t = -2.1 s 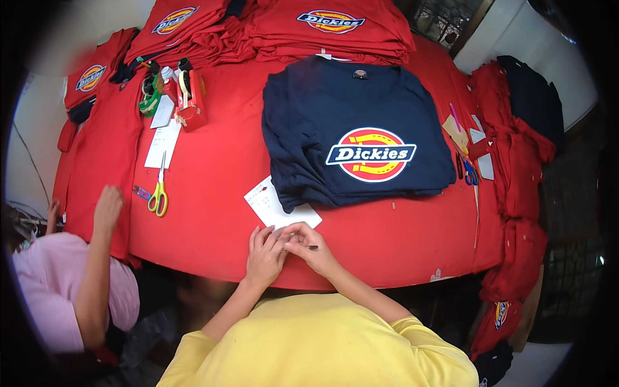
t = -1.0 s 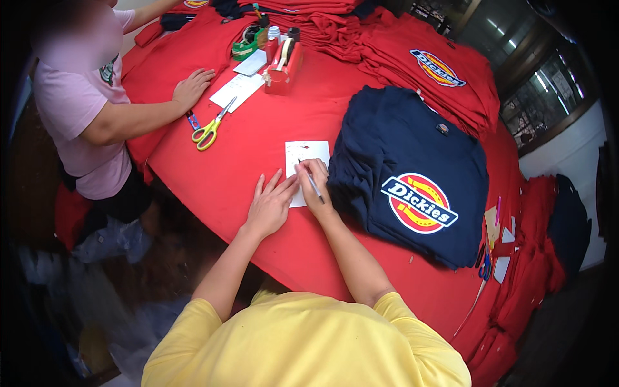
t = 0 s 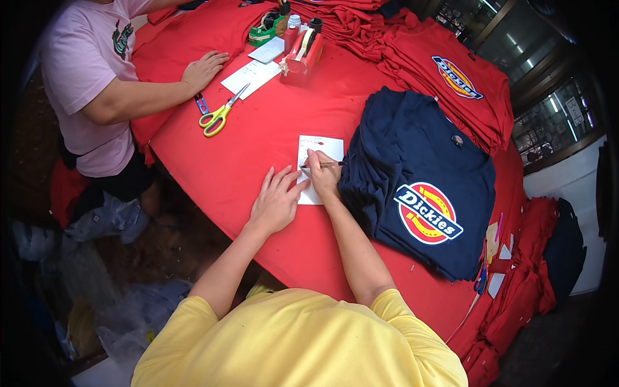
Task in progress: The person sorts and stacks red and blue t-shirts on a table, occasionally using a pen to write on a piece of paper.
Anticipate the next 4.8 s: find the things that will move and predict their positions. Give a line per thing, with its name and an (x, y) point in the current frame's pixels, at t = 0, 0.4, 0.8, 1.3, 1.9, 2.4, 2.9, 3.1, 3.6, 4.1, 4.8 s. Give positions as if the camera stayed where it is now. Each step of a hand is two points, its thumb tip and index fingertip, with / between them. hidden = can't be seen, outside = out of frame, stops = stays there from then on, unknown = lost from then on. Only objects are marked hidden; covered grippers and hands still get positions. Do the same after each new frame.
ballpoint pen: (323, 165) (324, 164) (326, 163) (329, 171) (328, 177) (330, 175) (330, 175) (330, 175) (327, 211) (336, 249) (313, 221)
right hand: (310, 149)/(306, 163) (311, 149)/(309, 163) (314, 149)/(312, 161) (316, 157)/(314, 165) (316, 163)/(312, 171) (318, 161)/(314, 171) (320, 160)/(317, 171) (321, 160)/(321, 172) (310, 195)/(310, 200) (316, 231)/(317, 243) (294, 219)/(305, 218)

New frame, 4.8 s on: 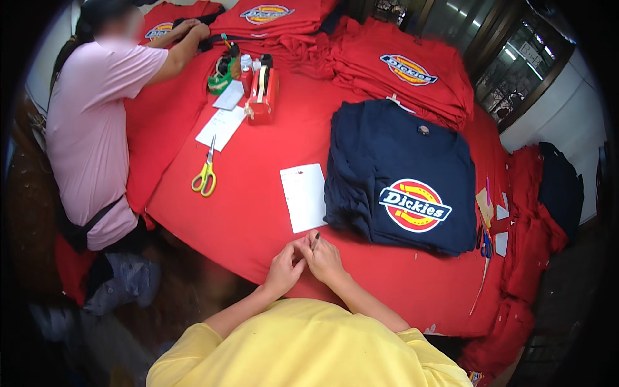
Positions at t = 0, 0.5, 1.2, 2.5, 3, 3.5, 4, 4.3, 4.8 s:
ballpoint pen: (314, 243) (231, 73) hidden hidden hidden hidden hidden hidden hidden
stack of navy Dickies t-shirts: (402, 179) (402, 179) (402, 179) (407, 190) (405, 189) (399, 190) (381, 191) (378, 196) (397, 192)
left hand: (302, 258)/(301, 238) (223, 88)/(225, 81) (282, 92)/(276, 81) (311, 233)/(303, 211) (385, 191)/(398, 174) (374, 201)/(377, 178) (391, 124)/(384, 113) (380, 120)/(371, 108) (336, 183)/(341, 165)
right hand: (297, 247)/(307, 242) (297, 241)/(299, 223) (345, 233)/(349, 218) (397, 195)/(415, 178) (399, 195)/(414, 178) (404, 199)/(414, 185) (419, 138)/(425, 137) (419, 142)/(424, 140) (433, 219)/(447, 205)

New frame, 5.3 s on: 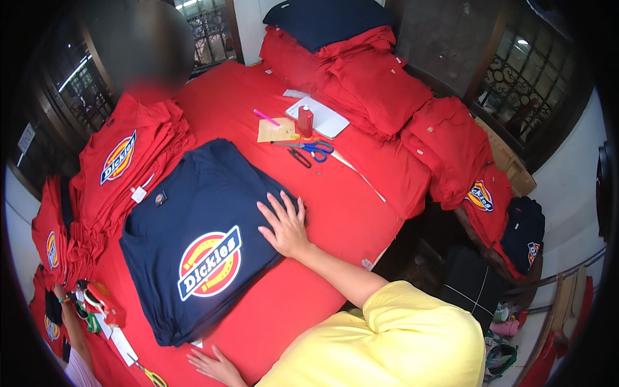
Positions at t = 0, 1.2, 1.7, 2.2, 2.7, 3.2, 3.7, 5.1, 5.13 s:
white paper with handwritten notes: (197, 343) (180, 365) (175, 377) hidden hidden hidden hidden hidden hidden
stack of navy Dickies t-shirts: (205, 238) (197, 242) (197, 242) (197, 242) (197, 242) (197, 242) (200, 242) (195, 249) (195, 249)
left hand: (213, 349)/(191, 351) (215, 365)/(184, 365) (198, 374)/(171, 374) unknown

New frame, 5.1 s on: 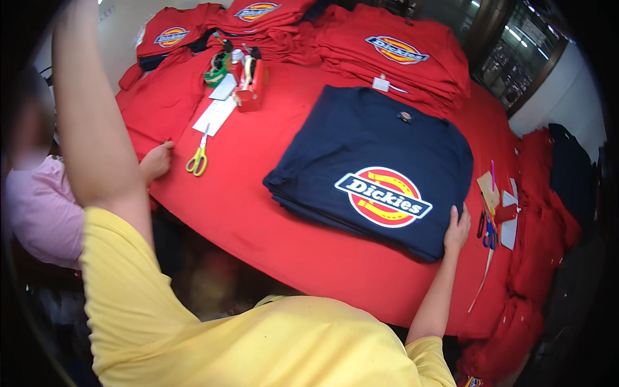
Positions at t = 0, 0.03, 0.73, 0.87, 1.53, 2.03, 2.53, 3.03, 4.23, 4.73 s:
ballpoint pen: hidden hidden hidden hidden hidden hidden (326, 166) (301, 159) (271, 182) (272, 182)
right hand: (452, 206)/(463, 203) (453, 207)/(463, 203) (465, 209)/(467, 207) (466, 211)/(468, 209) (467, 216)/(468, 213) (465, 216)/(468, 214) (360, 159)/(335, 152) (308, 148)/(279, 153) (259, 170)/(264, 180) (254, 166)/(254, 185)

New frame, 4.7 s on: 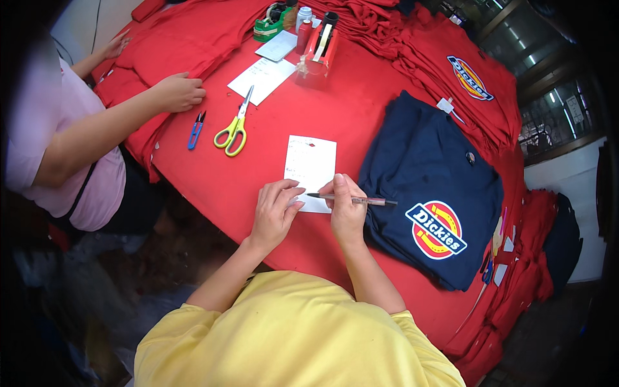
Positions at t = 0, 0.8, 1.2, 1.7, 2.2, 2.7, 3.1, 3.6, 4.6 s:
white paper with handwritten notes: (309, 173) (309, 173) (286, 194) (268, 179) hidden hidden hidden hidden hidden
ballpoint pen: (352, 199) (315, 219) (332, 229) (415, 189) (410, 187) (410, 190) (411, 189) (412, 184) hidden
left hand: (304, 204)/(301, 191) (310, 219)/(310, 199) (290, 261)/(285, 219) (221, 204)/(234, 190) unknown
right hand: (335, 174)/(323, 193) (306, 204)/(313, 205) (309, 218)/(305, 217) (413, 206)/(420, 189) (407, 204)/(413, 191) (409, 206)/(415, 193) (408, 207)/(414, 194) (403, 201)/(407, 188) (442, 240)/(444, 234)

